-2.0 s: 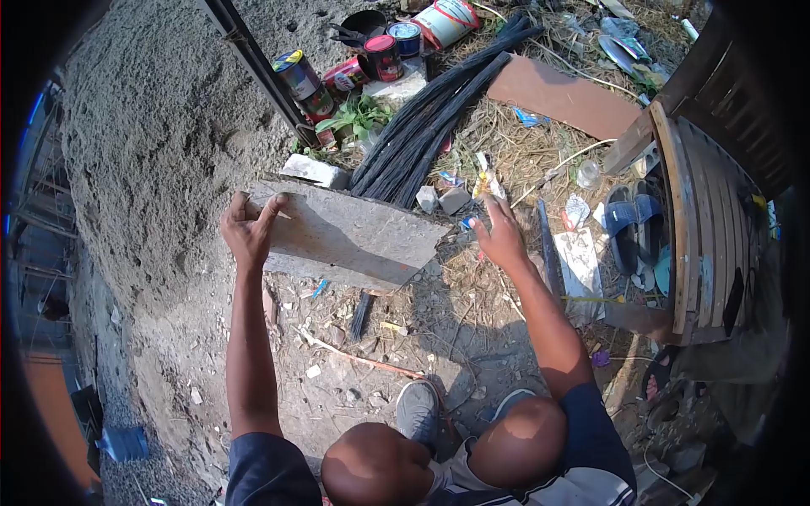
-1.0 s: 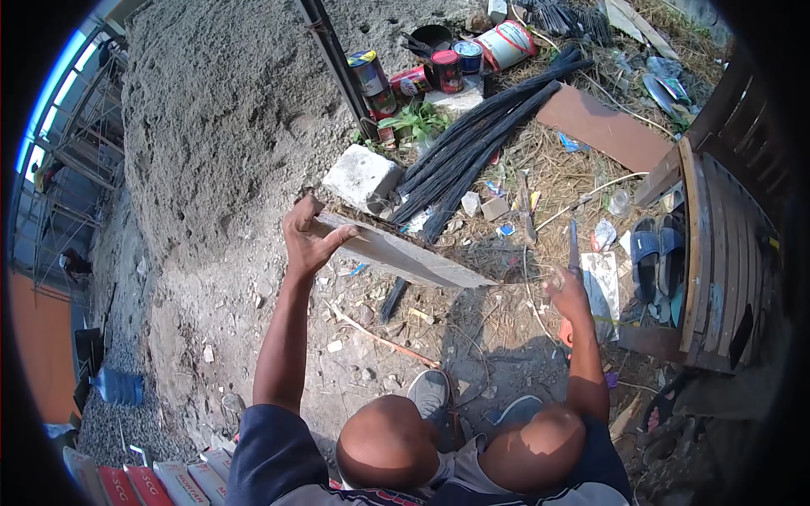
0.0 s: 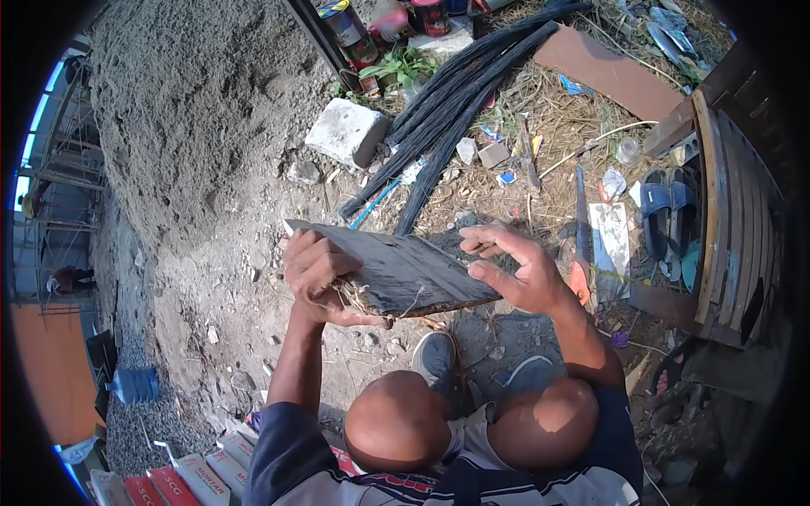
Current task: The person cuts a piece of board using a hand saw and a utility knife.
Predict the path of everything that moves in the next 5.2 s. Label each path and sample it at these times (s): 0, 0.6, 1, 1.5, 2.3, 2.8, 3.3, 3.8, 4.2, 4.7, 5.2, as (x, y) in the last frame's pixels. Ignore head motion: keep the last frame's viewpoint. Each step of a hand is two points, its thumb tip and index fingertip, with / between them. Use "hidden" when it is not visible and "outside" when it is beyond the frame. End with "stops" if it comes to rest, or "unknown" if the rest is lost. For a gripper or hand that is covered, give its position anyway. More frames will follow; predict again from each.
grey plywood board: (395, 272) (415, 270) (448, 251) (494, 230) (416, 175) (408, 183) (470, 220) (457, 231) (464, 241) (448, 235) (461, 240)
left hand: (389, 317)/(353, 263) (423, 312)/(382, 266) (459, 256)/(410, 234) (501, 190)/(464, 172) (384, 122)/(349, 122) (296, 201)/(288, 206) (364, 234)/(372, 230) (452, 179)/(445, 179) (442, 189)/(428, 202) (458, 181)/(425, 186) (477, 196)/(452, 183)
right hand: (476, 269)/(473, 228) (462, 330)/(464, 318) (502, 305)/(501, 302) (564, 219)/(543, 222) (520, 245)/(539, 212) (537, 192)/(555, 163) (543, 173)/(553, 164) (476, 160)/(483, 135) (490, 92)/(496, 99) (509, 182)/(510, 169) (585, 324)/(592, 314)

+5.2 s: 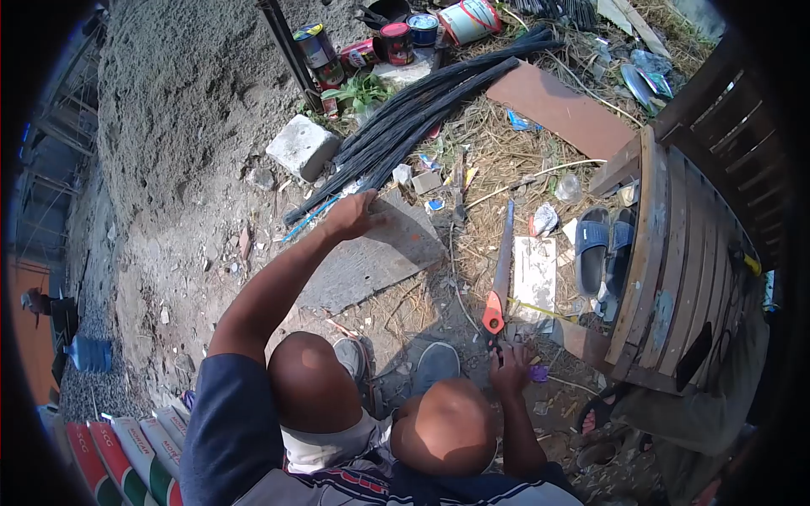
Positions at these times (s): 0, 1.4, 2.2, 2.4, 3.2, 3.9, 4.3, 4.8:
grey plywood board: (371, 256) (365, 253) (328, 263) (363, 261) (328, 256) (374, 249) (369, 245) (367, 247)
hand saw with orange handle: (500, 285) (417, 236) (386, 212) (403, 231) (400, 207) (458, 194) (429, 236) (430, 237)
left hand: (388, 218)/(371, 204) (388, 218)/(362, 209) (369, 209)/(362, 213) (372, 209)/(365, 213) (391, 213)/(367, 212) (397, 220)/(363, 212) (396, 204)/(369, 201) (398, 203)/(368, 200)
right hand: (496, 352)/(504, 343) (443, 314)/(444, 277) (395, 270)/(409, 251) (416, 290)/(430, 266) (413, 260)/(425, 242) (476, 265)/(486, 243) (448, 302)/(458, 282) (452, 304)/(461, 284)

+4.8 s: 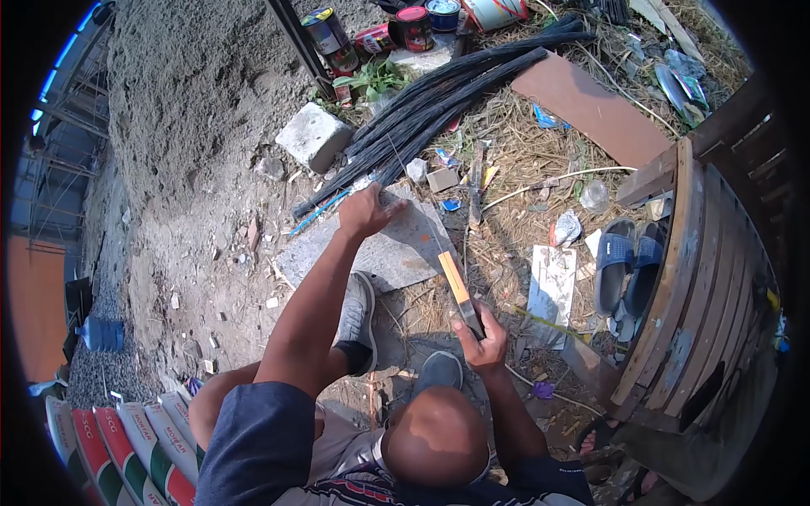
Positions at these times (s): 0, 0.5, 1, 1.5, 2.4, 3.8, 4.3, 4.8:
hand saw with orange handle: (439, 247) (439, 250) (433, 231) (438, 229) (449, 255) (459, 277) (455, 276) (459, 283)
right hand: (456, 322)/(469, 300) (456, 325)/(467, 305) (450, 302)/(457, 284) (459, 301)/(465, 283) (474, 321)/(476, 307) (484, 343)/(488, 325) (476, 340)/(481, 321) (482, 349)/(488, 330)

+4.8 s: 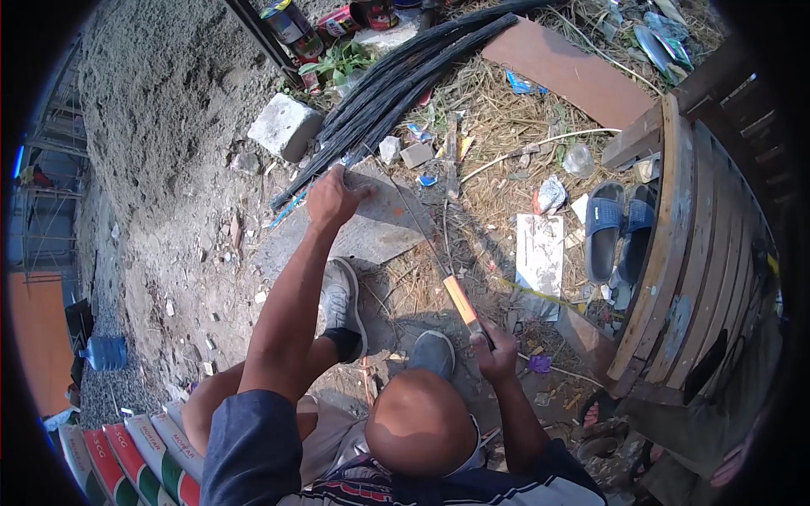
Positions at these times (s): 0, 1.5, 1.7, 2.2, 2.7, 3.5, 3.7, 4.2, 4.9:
grey plywood board: (356, 230) (354, 230) (349, 235) (343, 235) (339, 237) (347, 233) (355, 224) stops
hand saw with orange handle: (438, 259) (450, 276) (414, 220) (420, 233) (434, 245) (429, 231) (443, 257) stops
right hand: (468, 327)/(473, 306) (478, 338)/(481, 320) (443, 282)/(448, 268) (439, 296)/(446, 281) (459, 297)/(459, 302) (446, 274)/(448, 275) (466, 309)/(467, 309) (469, 319)/(471, 315) (468, 316)/(479, 320)

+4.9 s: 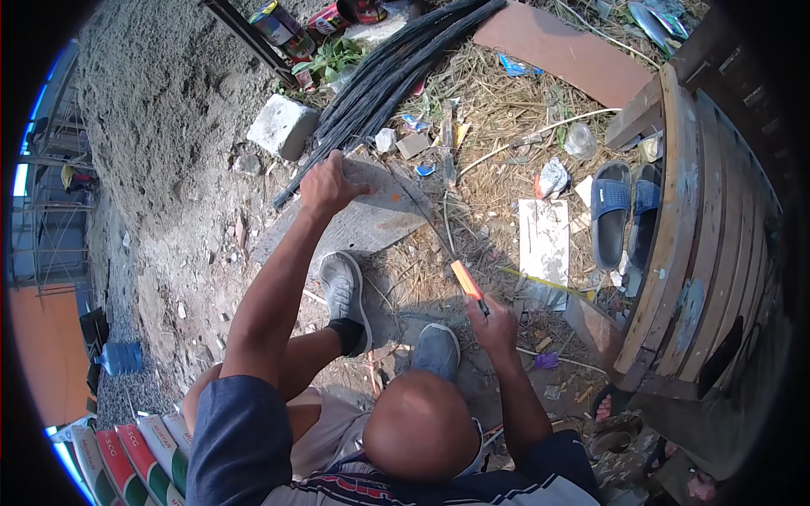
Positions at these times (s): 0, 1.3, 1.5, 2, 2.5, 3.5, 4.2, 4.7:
grey plywood board: (349, 220) (364, 220) (340, 220) (338, 216) (336, 215) (322, 217) (311, 250) (288, 252)
hand saw with orange handle: (445, 250) (444, 252) (421, 231) (434, 243) (445, 252) (532, 225) (517, 234) (517, 234)
pale plywood offcut strip: hidden hidden hidden hidden hidden (354, 169) (348, 204) (327, 184)
left hand: (370, 192)/(338, 170) (381, 198)/(352, 172) (352, 193)/(317, 176) (355, 188)/(322, 174) (345, 184)/(313, 172) (325, 185)/(297, 169) (307, 222)/(284, 216) (282, 230)/(260, 223)
right hand: (469, 306)/(481, 311) (458, 305)/(467, 307) (439, 285)/(449, 285) (460, 307)/(473, 307) (470, 308)/(480, 305) (494, 271)/(521, 252) (369, 217)/(393, 220) (350, 202)/(375, 217)

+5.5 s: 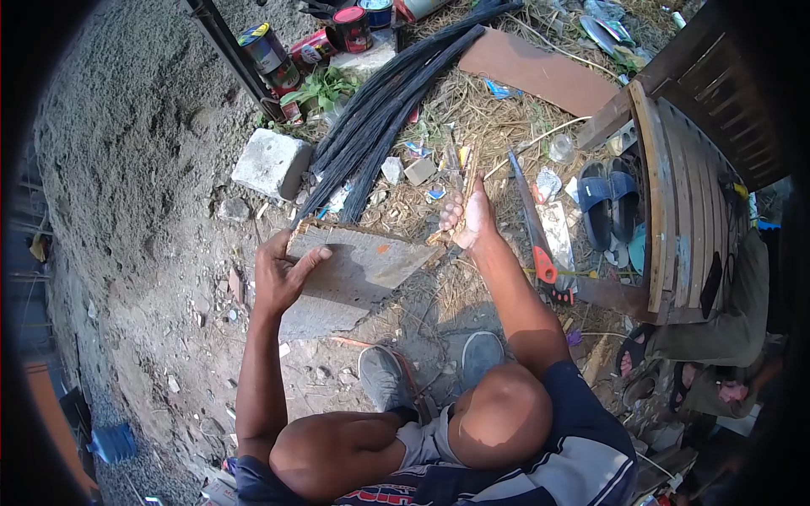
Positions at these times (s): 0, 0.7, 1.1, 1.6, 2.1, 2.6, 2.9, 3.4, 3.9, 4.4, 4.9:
grey plywood board: (348, 278) (320, 274) (324, 262) (349, 247) (350, 245) (323, 253) (327, 249) (393, 248) (404, 266) (406, 264) (409, 273)
pale plywood offcut strip: (466, 187) (510, 158) (489, 173) stops
left hand: (329, 251)/(302, 251) (274, 249)/(259, 249) (281, 232)/(267, 237) (330, 215)/(298, 227) (330, 207)/(299, 223) (282, 219)/(267, 226) (285, 214)/(277, 214) (323, 225)/(329, 227) (341, 237)/(344, 235) (326, 234)/(333, 231) (425, 203)/(397, 193)
right hand: (485, 170)/(459, 201) (512, 166)/(515, 180) (414, 225)/(403, 187) (440, 214)/(434, 197) (429, 196)/(432, 187) (469, 193)/(485, 173) (420, 202)/(417, 194) (459, 175)/(449, 175) (467, 181)/(455, 181) (470, 183)/(457, 186) (465, 194)/(454, 202)

